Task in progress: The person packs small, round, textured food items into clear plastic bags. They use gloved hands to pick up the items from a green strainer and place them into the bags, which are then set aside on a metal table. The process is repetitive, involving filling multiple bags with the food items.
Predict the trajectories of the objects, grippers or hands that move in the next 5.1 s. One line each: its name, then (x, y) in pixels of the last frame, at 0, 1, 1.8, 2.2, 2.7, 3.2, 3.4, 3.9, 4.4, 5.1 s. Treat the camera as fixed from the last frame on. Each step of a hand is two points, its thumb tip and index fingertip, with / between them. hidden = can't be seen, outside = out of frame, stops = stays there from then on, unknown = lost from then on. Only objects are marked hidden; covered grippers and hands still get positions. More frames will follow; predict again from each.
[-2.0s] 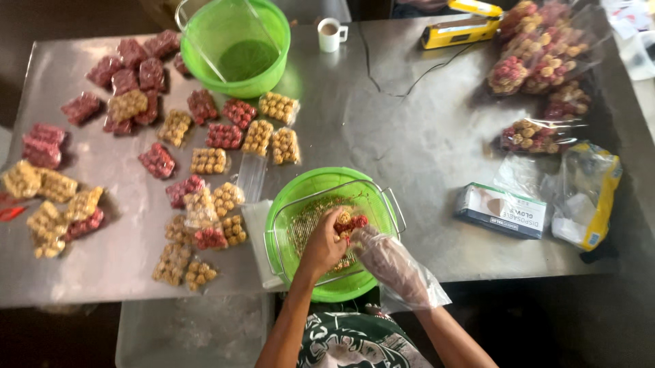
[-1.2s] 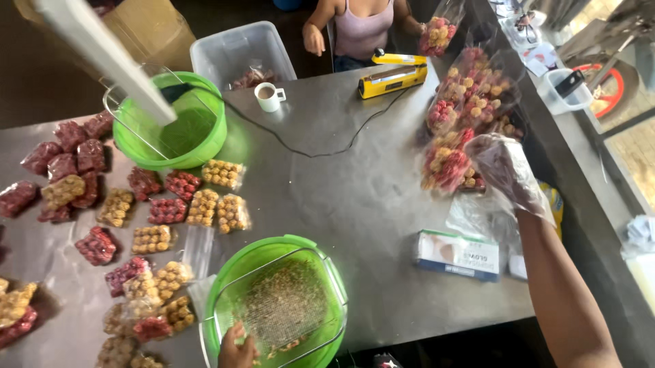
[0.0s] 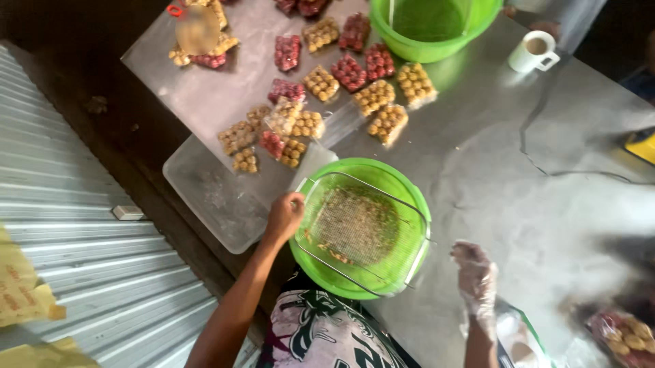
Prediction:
small packet of mostly red balls: (268, 145) (246, 169) (332, 233) (351, 244) (359, 240) (352, 237) (340, 238) (240, 189) (192, 174) hidden
small packet of yellow balls: (236, 137) (236, 137) (236, 137) (236, 137) (236, 137) (236, 137) (236, 137) (236, 137) (232, 134) (262, 213)
left hand: (302, 201)/(302, 197) (248, 161)/(240, 158) (324, 220)/(335, 224) (344, 234)/(359, 237) (334, 234)/(342, 245) (334, 246)/(336, 257) (326, 241)/(339, 260) (237, 196)/(228, 199) (249, 148)/(222, 137) (266, 191)/(279, 192)
right hand: (477, 256)/(459, 240) (341, 251)/(347, 247) (335, 243)/(337, 250) (368, 256)/(370, 254) (367, 248)/(369, 259) (372, 237)/(373, 245) (358, 229)/(361, 236) (281, 214)/(285, 214) (307, 232)/(313, 235) (294, 197)/(296, 196)

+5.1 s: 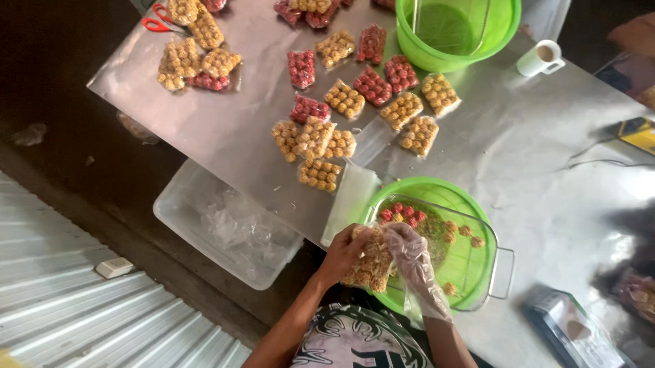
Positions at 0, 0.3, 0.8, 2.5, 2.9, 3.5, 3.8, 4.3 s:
small packet of yellow balls: (368, 260) (410, 281) (422, 269) hidden hidden hidden hidden hidden
small packet of red balls: (310, 110) (310, 110) (310, 110) (310, 110) (335, 97) (390, 232) (419, 282) (441, 269)
left hand: (368, 234)/(374, 232) (404, 242)/(405, 250) (424, 259)/(408, 256) (298, 132)/(292, 111) (331, 116)/(325, 89) (409, 242)/(386, 200) (427, 280)/(420, 267) (446, 269)/(445, 262)
right hand: (387, 234)/(383, 232) (433, 259)/(431, 252) (449, 298)/(447, 285) (383, 252)/(384, 260) (382, 242)/(383, 249) (415, 219)/(409, 225) (450, 254)/(446, 260) (453, 291)/(452, 290)

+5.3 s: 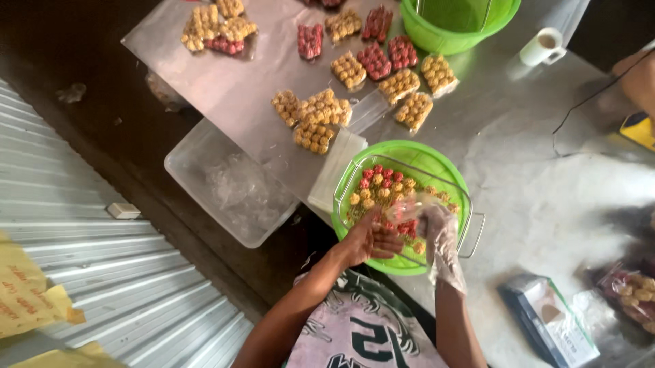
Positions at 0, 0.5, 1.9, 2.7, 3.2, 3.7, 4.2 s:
small packet of red balls: (405, 215) (257, 196) hidden hidden hidden hidden hidden
empty clear plastic bag: hidden hidden (347, 146) (462, 184) (476, 217) (485, 213) (480, 192)
left hand: (372, 209)/(392, 235) (258, 195)/(247, 192) (336, 157)/(338, 153) (444, 176)/(438, 173) (463, 225)/(476, 206) (486, 205)/(478, 207) (470, 201)/(464, 202)
right hand: (421, 209)/(416, 218) (380, 233)/(379, 238) (398, 205)/(388, 207) (451, 209)/(450, 210) (491, 211)/(479, 219) (483, 218)/(481, 215) (473, 210)/(470, 211)

